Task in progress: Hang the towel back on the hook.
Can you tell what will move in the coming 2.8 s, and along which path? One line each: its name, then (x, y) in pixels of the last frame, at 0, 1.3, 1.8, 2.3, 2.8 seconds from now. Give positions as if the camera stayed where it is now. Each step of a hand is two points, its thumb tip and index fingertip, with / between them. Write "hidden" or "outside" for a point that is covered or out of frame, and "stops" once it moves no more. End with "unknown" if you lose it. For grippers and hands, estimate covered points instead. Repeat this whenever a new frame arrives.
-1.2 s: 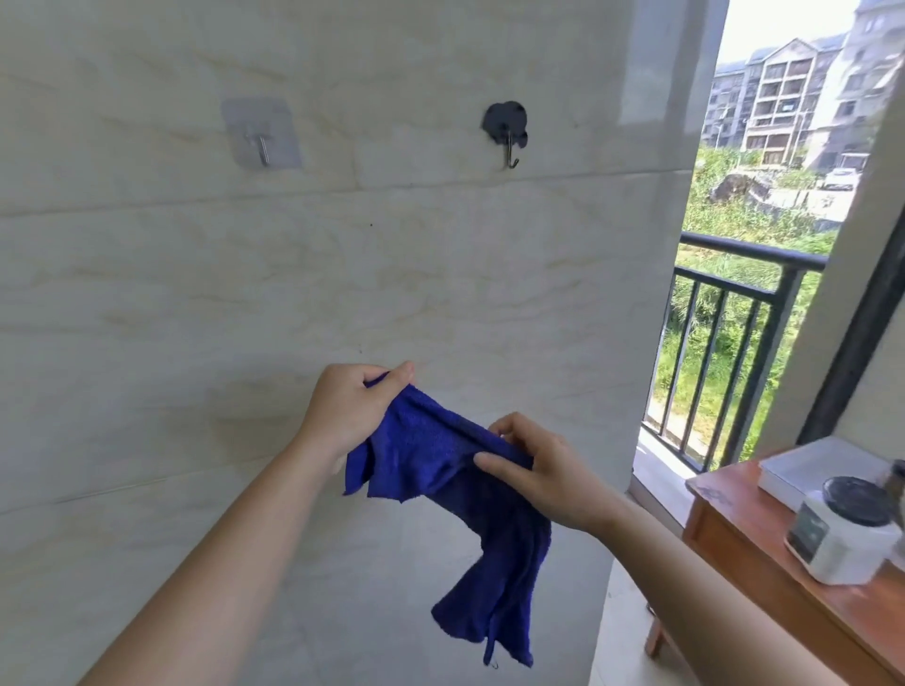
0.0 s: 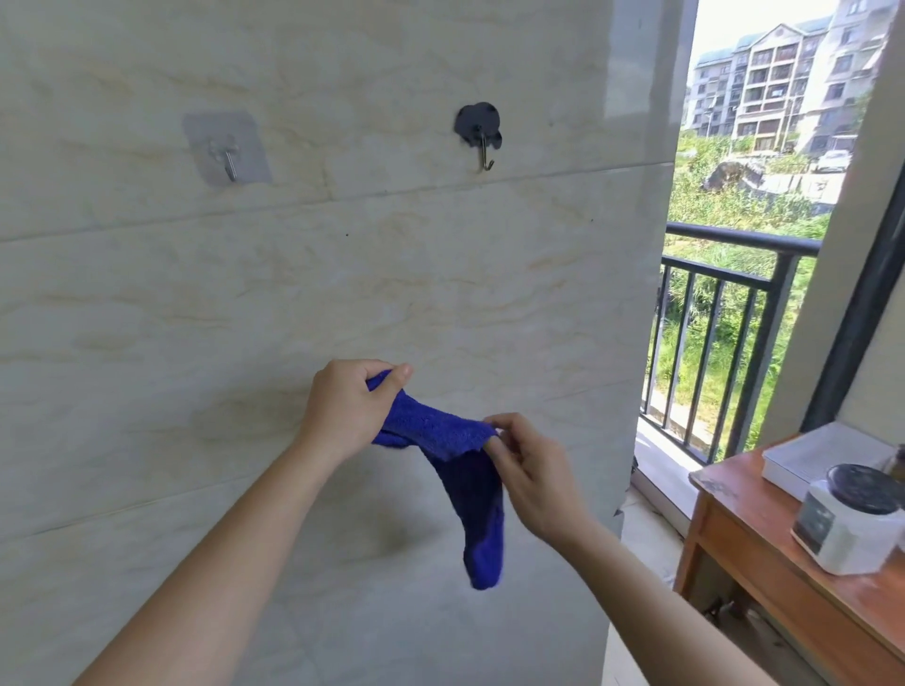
blue towel: (460, 464) (490, 476) (554, 449) (510, 313) (497, 272)
left hand: (404, 362)/(402, 391) (448, 373)/(448, 377) (486, 335)/(488, 337) (403, 216)/(407, 225) (389, 203)/(379, 216)
right hand: (488, 438)/(476, 435) (512, 372)/(505, 389) (528, 348)/(531, 371) (562, 251)/(563, 271) (510, 153)/(495, 149)

